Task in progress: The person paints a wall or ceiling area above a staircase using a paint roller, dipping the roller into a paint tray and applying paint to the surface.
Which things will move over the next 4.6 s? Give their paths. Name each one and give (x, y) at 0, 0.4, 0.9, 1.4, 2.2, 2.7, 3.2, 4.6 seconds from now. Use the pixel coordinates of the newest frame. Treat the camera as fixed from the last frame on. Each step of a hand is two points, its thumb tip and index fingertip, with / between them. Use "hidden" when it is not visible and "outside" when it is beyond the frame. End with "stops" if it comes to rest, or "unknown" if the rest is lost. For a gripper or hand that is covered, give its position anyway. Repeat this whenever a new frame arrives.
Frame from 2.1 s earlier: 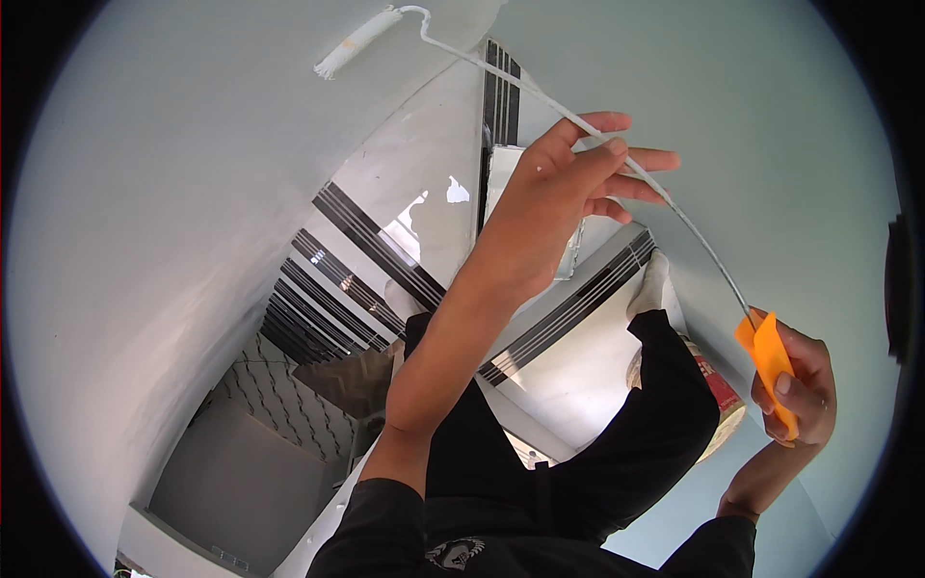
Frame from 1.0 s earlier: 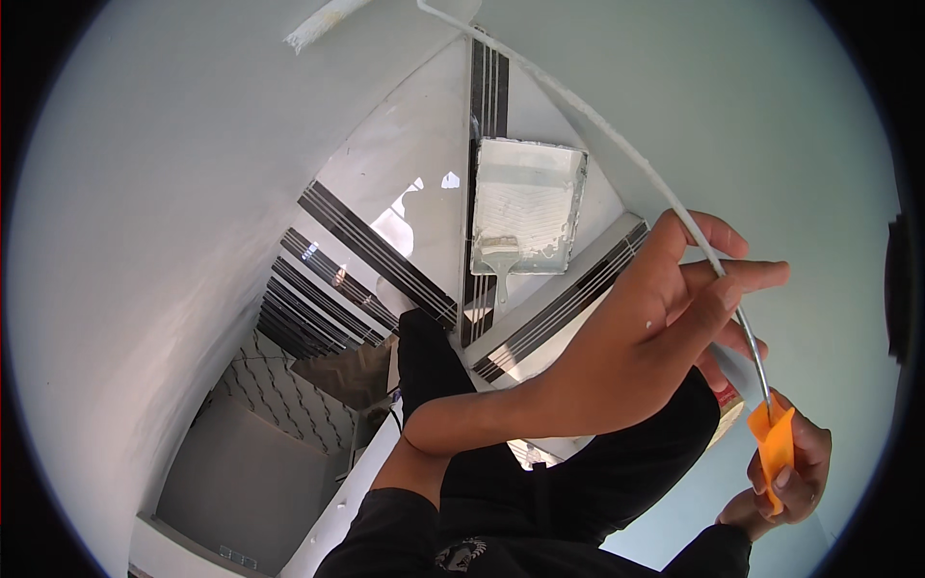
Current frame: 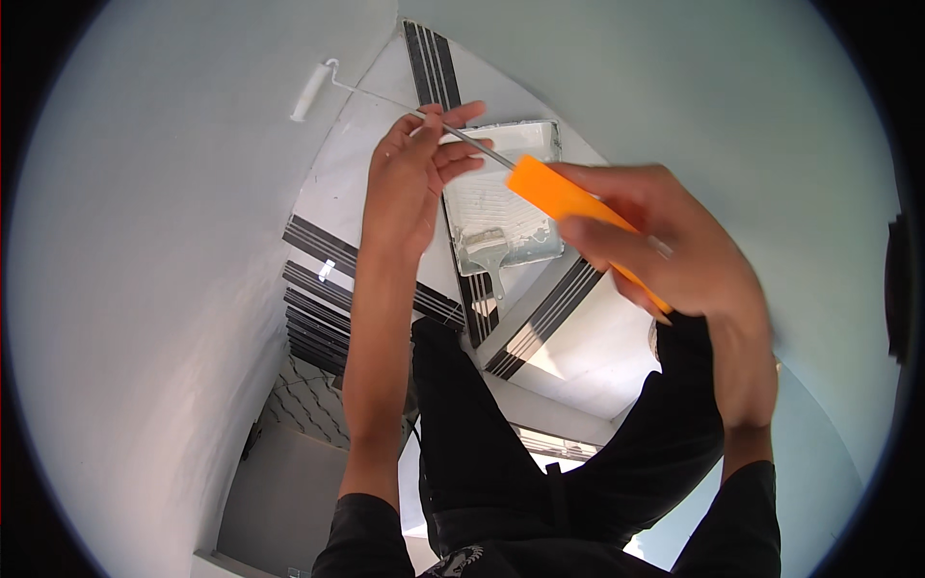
paint roller with orange handle: (465, 137) (577, 212) (641, 73) (476, 85) (781, 65) (525, 41) (523, 52) (501, 51)
left hand: (429, 116)/(444, 113) (717, 485)/(769, 316) (670, 126)/(655, 77) (453, 69)/(472, 72) (880, 326)/(802, 90) (484, 40)/(500, 36) (486, 55)/(500, 47) (472, 57)/(475, 57)
right hand: (569, 235)/(556, 210) (785, 531)/(796, 453) (841, 360)/(815, 264) (553, 138)/(546, 127) (877, 398)/(872, 315) (657, 122)/(628, 103) (658, 150)/(628, 120) (577, 105)/(570, 90)

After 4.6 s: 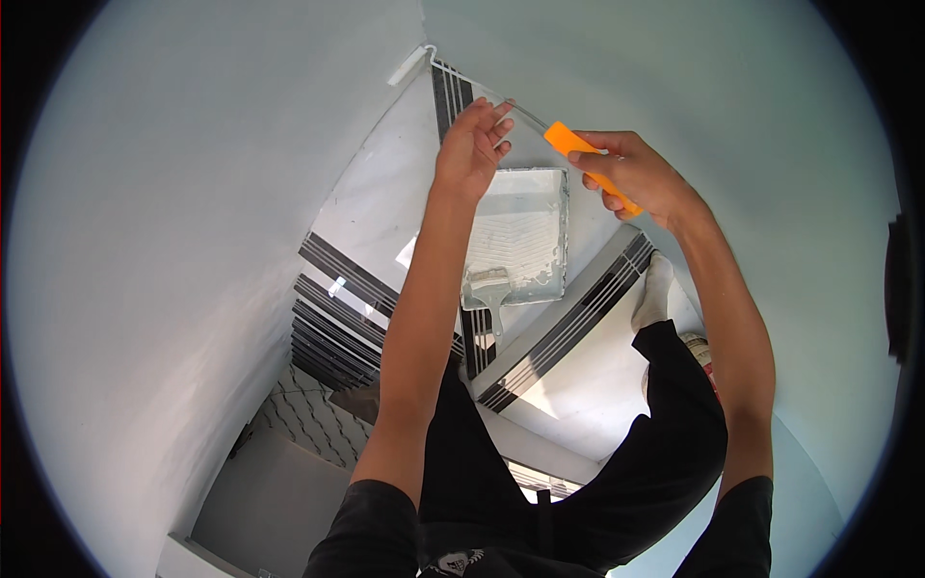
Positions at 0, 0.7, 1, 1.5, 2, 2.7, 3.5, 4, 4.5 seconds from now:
paint roller with orange handle: (510, 104) (521, 128) (489, 118) (590, 149) (672, 140) (479, 154) (801, 284) (576, 278) (420, 187)
left hand: (484, 108)/(488, 107) (514, 138)/(525, 119) (477, 114)/(481, 115) (618, 304)/(597, 159) (680, 444)/(654, 173) (460, 152)/(466, 148) outside (492, 539)/(508, 304) (386, 193)/(406, 177)
right hand: (574, 162)/(572, 145) (615, 216)/(603, 184) (537, 163)/(535, 149) (758, 380)/(735, 292) (823, 460)/(819, 354) (538, 212)/(536, 191) unknown

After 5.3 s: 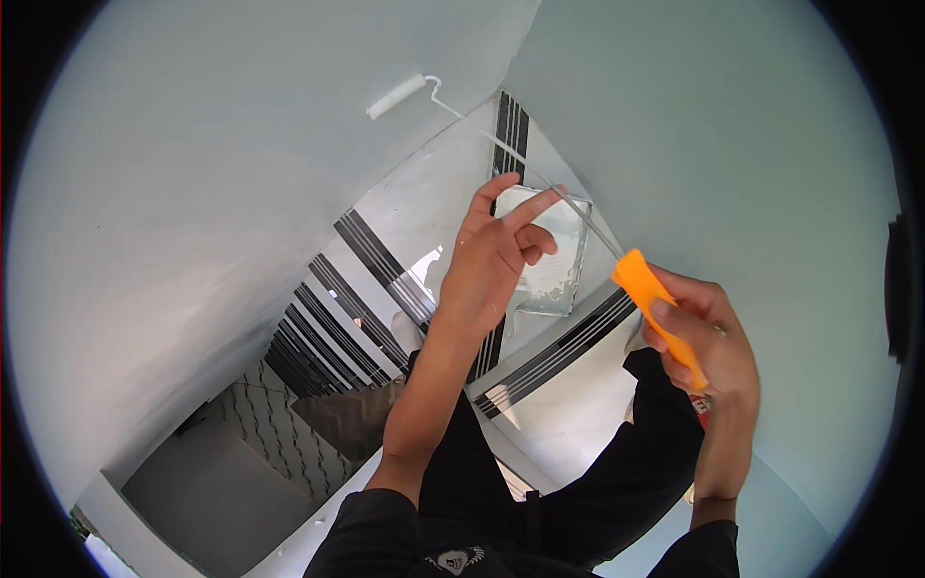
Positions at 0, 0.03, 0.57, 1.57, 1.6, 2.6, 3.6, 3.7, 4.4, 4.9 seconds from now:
paint roller with orange handle: (555, 188) (546, 187) (526, 190) (571, 387) (567, 383) (374, 430) (535, 368) (542, 359) (569, 358) (557, 319)
left hand: (503, 213)/(515, 180) (495, 205)/(507, 178) (482, 205)/(489, 190) (404, 490)/(395, 496) (358, 512)/(357, 516) (140, 567)/(152, 571) (309, 413)/(311, 429) (332, 414)/(330, 431) (336, 389)/(331, 407) (329, 391)/(326, 406)
right hand: (659, 304)/(635, 273) (636, 291)/(617, 264) (607, 295)/(592, 262) (569, 445)/(568, 440) (566, 440)/(565, 435) (403, 427)/(399, 434) (523, 418)/(517, 429) (530, 416)/(524, 426) (556, 423)/(574, 412) (541, 402)/(562, 382)

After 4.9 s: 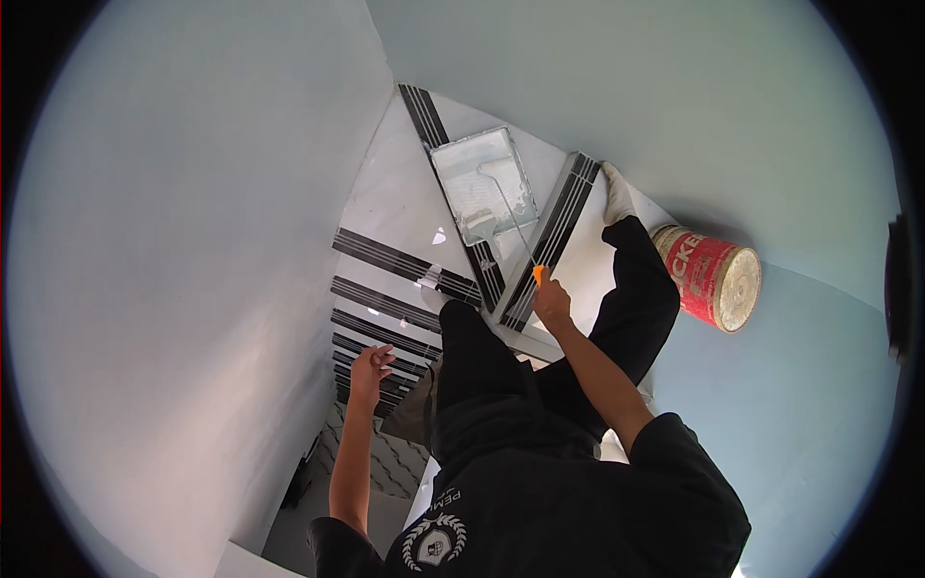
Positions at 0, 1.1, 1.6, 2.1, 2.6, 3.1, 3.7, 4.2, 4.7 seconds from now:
paint roller with orange handle: (516, 224) (532, 272) (514, 208) (516, 201) (518, 195) (517, 193) (541, 219) (519, 134) outside
left hand: (372, 348)/(375, 360) (383, 345)/(383, 358) (373, 353)/(374, 366) (366, 360)/(368, 373) (364, 360)/(366, 372) (360, 359)/(362, 371) (349, 336)/(351, 350) (431, 192)/(444, 197) outside
right hand: (538, 292)/(547, 269) (550, 326)/(559, 303) (534, 264)/(541, 240) (537, 258)/(543, 235) (538, 250)/(544, 231) (538, 247)/(542, 231) (573, 283)/(579, 258) (684, 254)/(680, 201) (757, 36)/outside

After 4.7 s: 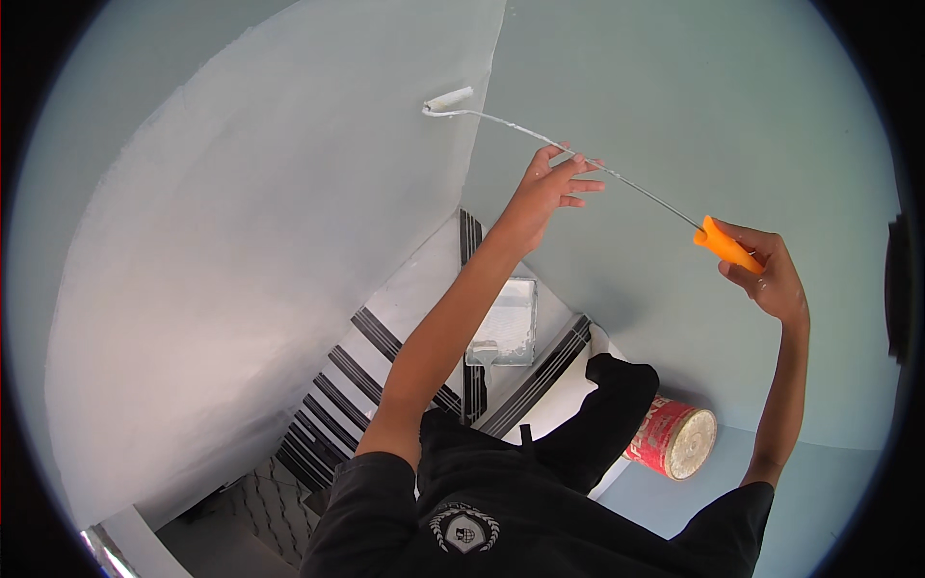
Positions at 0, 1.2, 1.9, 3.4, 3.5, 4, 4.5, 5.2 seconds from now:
paint roller with orange handle: (590, 163) (648, 201) (515, 219) (483, 237) (481, 243) (522, 237) (487, 254) (676, 121)
left hand: (576, 153)/(576, 152) (577, 151)/(598, 163) (470, 201)/(477, 208) (461, 224)/(464, 228) (463, 229)/(464, 234) (512, 240)/(515, 232) (473, 249)/(479, 249) (667, 136)/(688, 121)
right hand: (723, 268)/(715, 225) (731, 310)/(735, 263) (575, 248)/(572, 228) (523, 259)/(521, 257) (520, 266)/(518, 263) (579, 282)/(575, 257) (525, 284)/(522, 272) (810, 271)/(809, 220)

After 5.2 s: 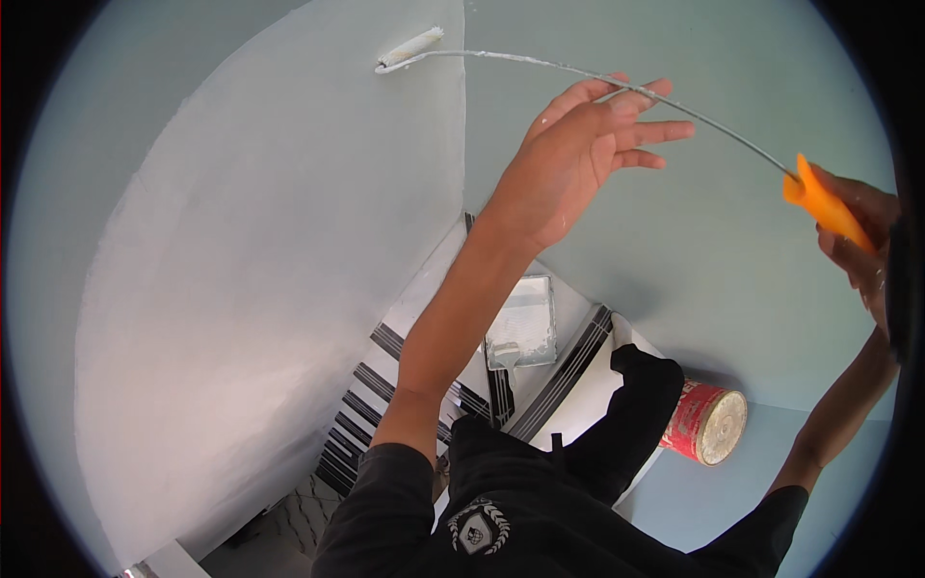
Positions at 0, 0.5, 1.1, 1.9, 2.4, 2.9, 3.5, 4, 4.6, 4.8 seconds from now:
paint roller with orange handle: (636, 90) (525, 184) (572, 173) (472, 247) (509, 231) (478, 244) (619, 140) (535, 171) (502, 251) (553, 212)
left hand: (621, 110)/(650, 87) (488, 179)/(514, 183) (544, 174)/(574, 175) (460, 233)/(470, 241) (491, 232)/(501, 229) (463, 240)/(468, 245) (581, 160)/(628, 117) (480, 157)/(516, 160) (472, 236)/(485, 243) (510, 207)/(545, 207)
right hand: (822, 241)/(814, 179) (625, 211)/(613, 179) (704, 275)/(696, 231) (504, 271)/(503, 266) (564, 274)/(556, 250) (508, 268)/(506, 263) (791, 338)/(803, 278) (698, 244)/(685, 197) (584, 307)/(579, 278) (703, 334)/(705, 285)

